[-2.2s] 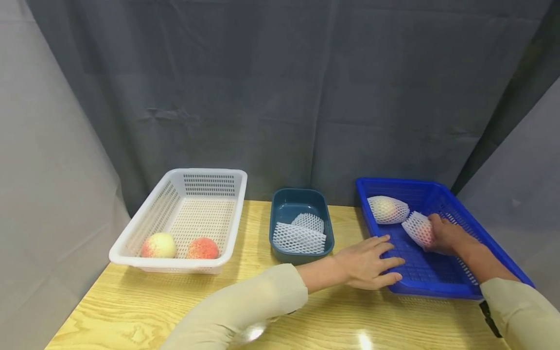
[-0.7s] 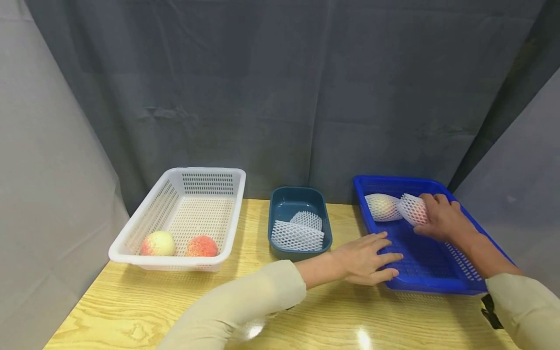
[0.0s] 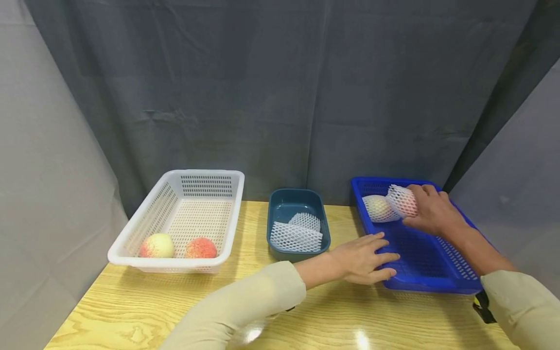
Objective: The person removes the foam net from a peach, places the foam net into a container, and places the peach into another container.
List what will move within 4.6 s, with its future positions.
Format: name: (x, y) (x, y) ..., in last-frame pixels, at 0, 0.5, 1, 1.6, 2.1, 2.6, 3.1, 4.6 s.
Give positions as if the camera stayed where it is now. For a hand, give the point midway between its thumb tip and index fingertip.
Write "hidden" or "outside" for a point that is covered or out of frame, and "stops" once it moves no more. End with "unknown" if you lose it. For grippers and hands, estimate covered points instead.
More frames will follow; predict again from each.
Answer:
red and yellow peach: (407, 202) (399, 201) (385, 205) (371, 207) (353, 212) (340, 218) (327, 227) (313, 268)
white foam net: (403, 201) (396, 200) (382, 204) (366, 206) (350, 211) (336, 218) (324, 226) (310, 266)
left hand: (401, 262) (397, 254) (383, 246) (355, 235) (336, 227) (320, 224) (309, 225) (296, 256)
right hand: (410, 204) (402, 202) (390, 206) (374, 207) (360, 210) (346, 216) (335, 224) (323, 263)

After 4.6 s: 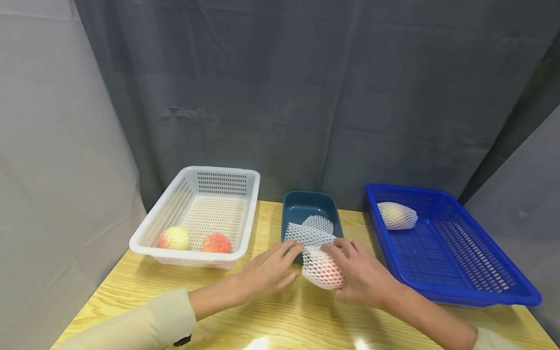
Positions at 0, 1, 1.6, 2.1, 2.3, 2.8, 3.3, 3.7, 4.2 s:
red and yellow peach: (326, 270) (314, 286) (313, 286) (312, 285) (312, 285) (315, 283) stops
white foam net: (323, 268) (311, 285) (310, 285) (310, 284) (310, 284) (313, 283) stops
left hand: (309, 257) (302, 267) (300, 269) (300, 269) (300, 270) (297, 270) (289, 269) (285, 268) (279, 268)
right hand: (336, 266) (324, 282) (322, 282) (321, 282) (321, 282) (326, 280) (335, 278) (345, 280) (353, 282)

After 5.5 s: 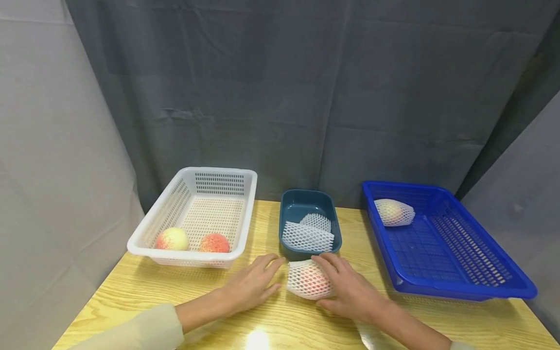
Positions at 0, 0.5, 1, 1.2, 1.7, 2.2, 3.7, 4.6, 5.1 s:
red and yellow peach: (313, 279) (310, 280) (312, 271) (312, 269) (313, 268) (311, 266) (280, 245) (264, 237) (259, 236)
white foam net: (311, 279) (308, 279) (309, 270) (310, 268) (310, 269) (310, 268) (309, 234) (303, 207) (301, 217)
left hand: (291, 269) (295, 266) (296, 264) (297, 264) (306, 267) (313, 268) (289, 246) (273, 239) (268, 237)
right hand: (322, 276) (321, 278) (323, 270) (324, 268) (323, 267) (320, 266) (328, 229) (323, 208) (318, 218)

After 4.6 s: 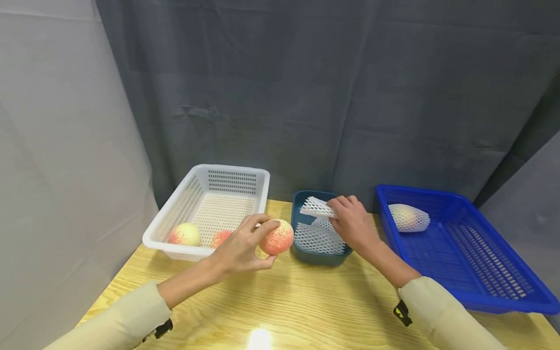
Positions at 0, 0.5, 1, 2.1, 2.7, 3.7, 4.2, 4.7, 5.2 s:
red and yellow peach: (277, 237) (272, 236) (269, 232) (247, 214) (241, 211) (238, 210) (241, 211) (243, 215) (245, 216)
white foam net: (319, 208) (315, 218) (314, 221) (311, 219) (325, 221) stops
left hand: (285, 239) (281, 237) (278, 234) (257, 214) (252, 211) (250, 210) (252, 212) (256, 215) (258, 215)
right hand: (336, 210) (330, 220) (321, 224) (322, 213) (305, 218) (270, 239) (260, 243) (254, 248) (253, 249)

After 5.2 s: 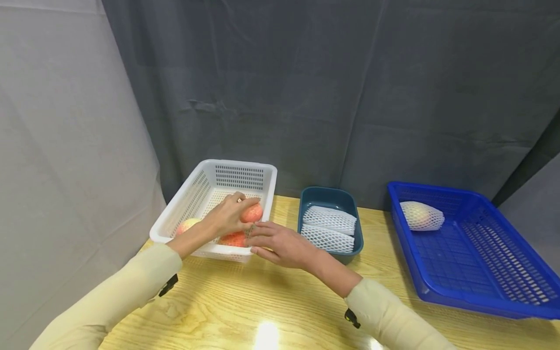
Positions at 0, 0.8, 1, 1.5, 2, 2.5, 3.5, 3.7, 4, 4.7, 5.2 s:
left hand: (265, 212) (264, 216) (264, 216) (263, 214) (259, 211) (255, 208) (269, 191) (274, 191) (283, 192) (311, 200) (330, 208)
right hand: (258, 246) (258, 247) (258, 247) (258, 247) (258, 247) (258, 247) (275, 226) (284, 218) (300, 210) (329, 203) (351, 205)

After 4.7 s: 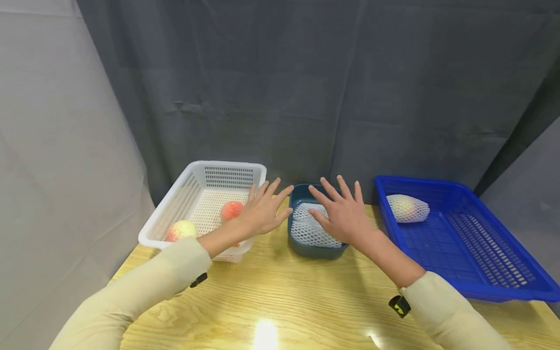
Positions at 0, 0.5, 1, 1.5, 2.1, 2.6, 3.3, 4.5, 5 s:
left hand: (300, 197) (319, 204) (338, 213) (358, 222) (378, 233) (397, 245) (416, 254) (432, 269) (430, 270)
right hand: (317, 200) (339, 200) (354, 201) (370, 205) (385, 208) (393, 209) (410, 212) (424, 217) (424, 208)

